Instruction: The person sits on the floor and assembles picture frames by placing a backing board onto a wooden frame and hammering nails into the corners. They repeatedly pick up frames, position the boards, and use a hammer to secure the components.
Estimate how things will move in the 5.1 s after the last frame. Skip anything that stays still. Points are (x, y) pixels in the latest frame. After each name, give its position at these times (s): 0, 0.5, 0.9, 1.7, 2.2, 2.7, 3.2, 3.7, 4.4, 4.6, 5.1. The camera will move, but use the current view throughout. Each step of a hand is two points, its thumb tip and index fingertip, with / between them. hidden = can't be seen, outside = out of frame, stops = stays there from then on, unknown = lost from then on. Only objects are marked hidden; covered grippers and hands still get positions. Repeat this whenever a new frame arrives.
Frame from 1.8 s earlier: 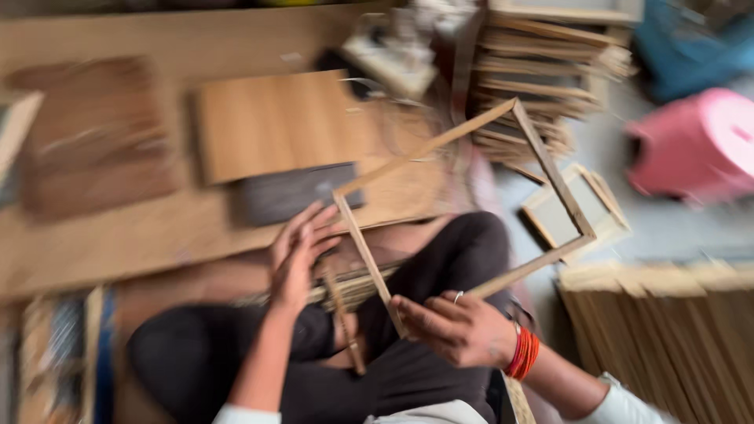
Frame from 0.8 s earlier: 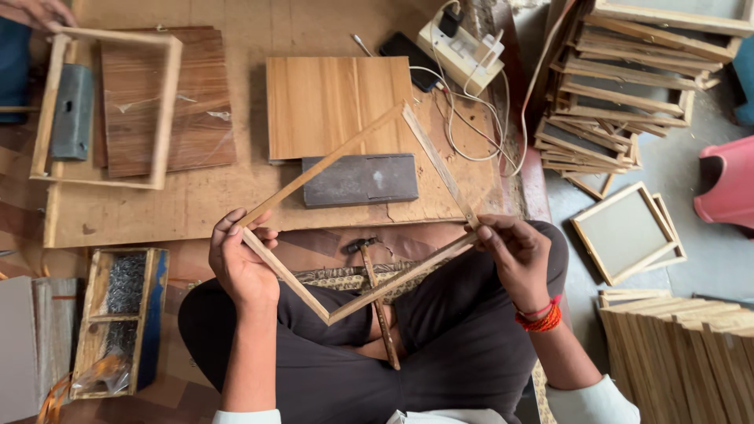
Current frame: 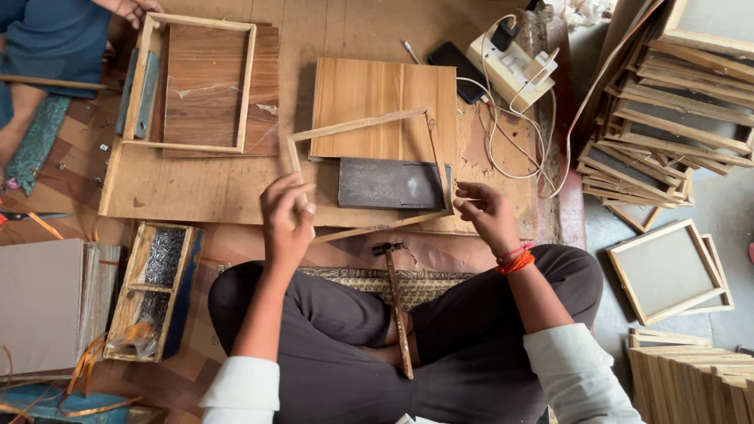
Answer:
rectangular wooden frame: (371, 174) (376, 155) (381, 146) (388, 136) (388, 136) (388, 136) (388, 136) (388, 136) (388, 136) (388, 136) hidden
grey backing board: (35, 306) (35, 306) (35, 306) (35, 306) (35, 306) (35, 306) outside (56, 317) (53, 316) (19, 313) (329, 155)
grey backing board: hidden hidden hidden hidden hidden hidden hidden hidden hidden (73, 275) (78, 309)
left hand: (306, 206)/(305, 189) (310, 208)/(299, 181) (280, 227)/(272, 205) (59, 348)/(36, 359) (40, 363)/(47, 364) (40, 367)/(54, 358) (31, 361)/(47, 363) (146, 347)/(147, 348) (123, 369)/(125, 364) (119, 342)/(119, 336) (397, 261)/(395, 253)
right hand: (457, 198)/(458, 181) (457, 196)/(461, 179) (458, 202)/(457, 177) (457, 189)/(465, 170) (452, 192)/(461, 172) (447, 195)/(458, 174) (447, 198)/(457, 176) (450, 199)/(459, 178) (453, 201)/(461, 182) (450, 202)/(458, 181) (429, 239)/(431, 200)

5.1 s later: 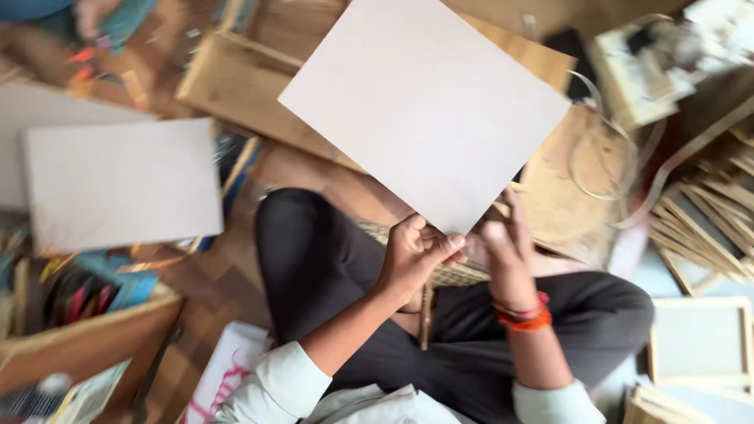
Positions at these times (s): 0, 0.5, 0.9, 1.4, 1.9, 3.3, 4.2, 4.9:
grey backing board: (424, 108) (468, 116) (457, 113) (456, 107) (455, 105) (444, 105) stops
wooden-handled hammer: (425, 309) (425, 309) (425, 309) (425, 309) (425, 309) (425, 309) (549, 249) (523, 227)
left hand: (456, 238)/(455, 229) (377, 161)/(376, 135) (370, 148)/(367, 139) (368, 146)/(363, 134) (372, 143)/(365, 135) (224, 166)/(219, 163) (501, 171)/(498, 165) (498, 179)/(495, 170)
right hand: (492, 227)/(506, 190) (515, 201)/(524, 179) (509, 193)/(512, 184) (514, 194)/(510, 180) (514, 189)/(516, 183) (444, 293)/(454, 272) (542, 312)/(574, 283) (538, 291)/(553, 257)

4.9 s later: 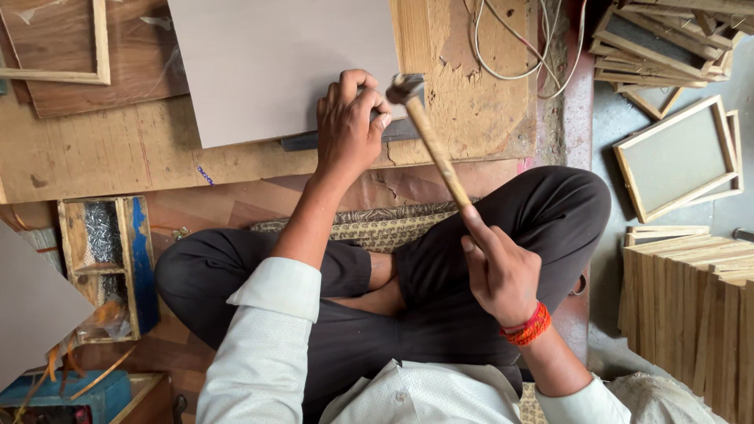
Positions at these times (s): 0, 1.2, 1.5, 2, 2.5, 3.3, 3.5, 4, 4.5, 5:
grey backing board: (286, 59) (286, 59) (282, 60) (348, 32) stops
wooden-handled hammer: (438, 159) (434, 168) (432, 167) (381, 153) (383, 150) (373, 152) (374, 152) (377, 150) (379, 151) (360, 150)
left hand: (389, 119)/(378, 112) (364, 134)/(368, 79) (238, 163)/(211, 143) (282, 132)/(274, 122) (280, 135)/(266, 126) (113, 255)/(110, 239) (116, 252)/(111, 236) (112, 246)/(107, 244) (203, 154)/(199, 142) (296, 124)/(286, 120)
right hand: (466, 236)/(465, 198) (455, 248)/(450, 205) (447, 246)/(445, 205) (401, 233)/(398, 190) (399, 229)/(393, 186) (394, 232)/(391, 190) (397, 231)/(394, 189) (400, 229)/(397, 187) (398, 229)/(395, 188) (395, 225)/(386, 188)

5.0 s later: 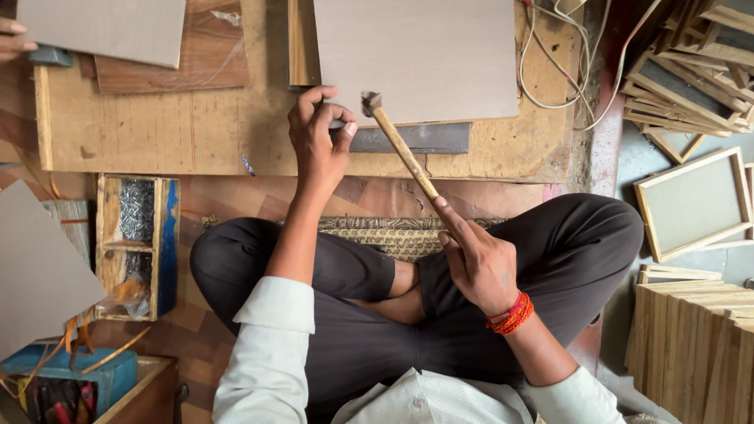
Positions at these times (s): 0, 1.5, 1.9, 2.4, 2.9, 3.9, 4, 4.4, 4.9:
wooden-handled hammer: (406, 159) (395, 162) (398, 160) (419, 171) (458, 156) (461, 159) (459, 159) (494, 168) (464, 161)
left hand: (353, 127)/(347, 122) (339, 132)/(334, 119) (337, 135)/(332, 121) (284, 144)/(281, 128) (146, 208)/(149, 196) (132, 197)/(129, 196) (141, 174)/(138, 172) (402, 115)/(398, 112) (420, 123)/(411, 119)
right hand: (442, 234)/(441, 196) (439, 235)/(437, 202) (442, 238)/(437, 209) (448, 241)/(443, 204) (474, 227)/(480, 187) (475, 230)/(482, 192) (475, 230)/(480, 193) (482, 245)/(507, 206) (483, 231)/(486, 195)

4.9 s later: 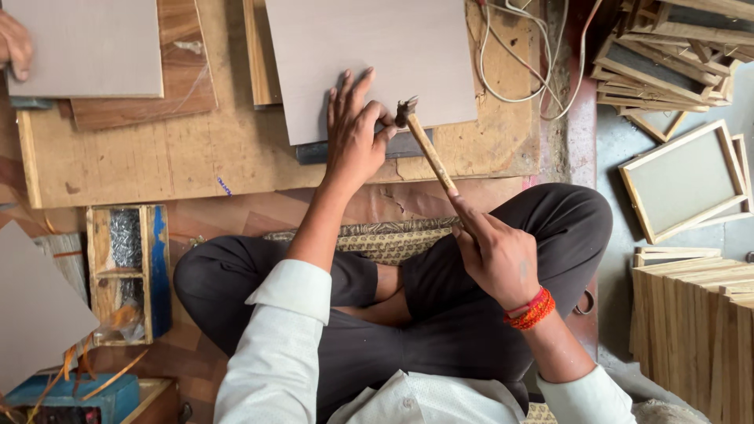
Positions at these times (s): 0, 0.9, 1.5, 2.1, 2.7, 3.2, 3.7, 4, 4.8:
grey backing board: (372, 61) (372, 61) (372, 61) (364, 64) (360, 59) (302, 84) (312, 66) (323, 47) (338, 48)
wooden-handled hammer: (434, 163) (432, 166) (471, 179) (377, 242) (387, 256) stops
left hand: (391, 129)/(381, 126) (367, 126)/(374, 74) (365, 127)/(368, 72) (343, 144)/(356, 137) (276, 140)/(256, 106) (130, 218)/(124, 214) (129, 240)/(123, 241) (110, 210)/(106, 211) (373, 120)/(372, 114)
right hand: (459, 231)/(457, 194) (455, 238)/(453, 205) (451, 244)/(450, 216) (399, 275)/(395, 251) (446, 131)/(446, 116) (397, 158)/(393, 129) (388, 146)/(398, 136) (381, 145)/(390, 140) (382, 234)/(378, 196)

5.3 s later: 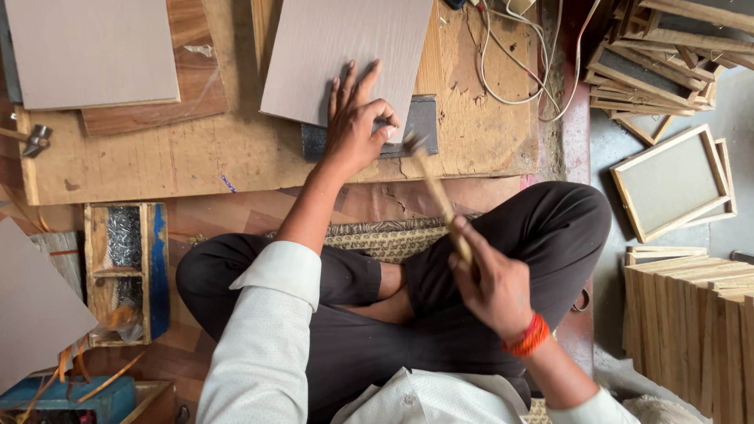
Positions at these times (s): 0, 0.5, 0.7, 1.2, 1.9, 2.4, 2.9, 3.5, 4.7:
grey backing board: (349, 53) (349, 53) (349, 53) (349, 53) (349, 53) (349, 53) (344, 35) (357, 57) (344, 81)
wooden-handled hammer: (441, 198) (447, 161) (446, 158) (428, 168) (399, 241) (385, 248) stops
left hand: (391, 131)/(387, 127) (395, 130)/(389, 128) (386, 131)/(388, 126) (379, 127)/(393, 91) (309, 194)/(302, 177) (181, 328)/(167, 320) (206, 280)/(192, 274) (180, 282)/(175, 275) (318, 254)/(319, 247)
right hand: (453, 262)/(458, 223) (450, 227)/(456, 197) (459, 229)/(468, 199) (450, 229)/(450, 199) (415, 281)/(413, 238) (426, 140)/(439, 102) (411, 115)/(433, 68) (450, 128)/(450, 97) (349, 261)/(348, 243)

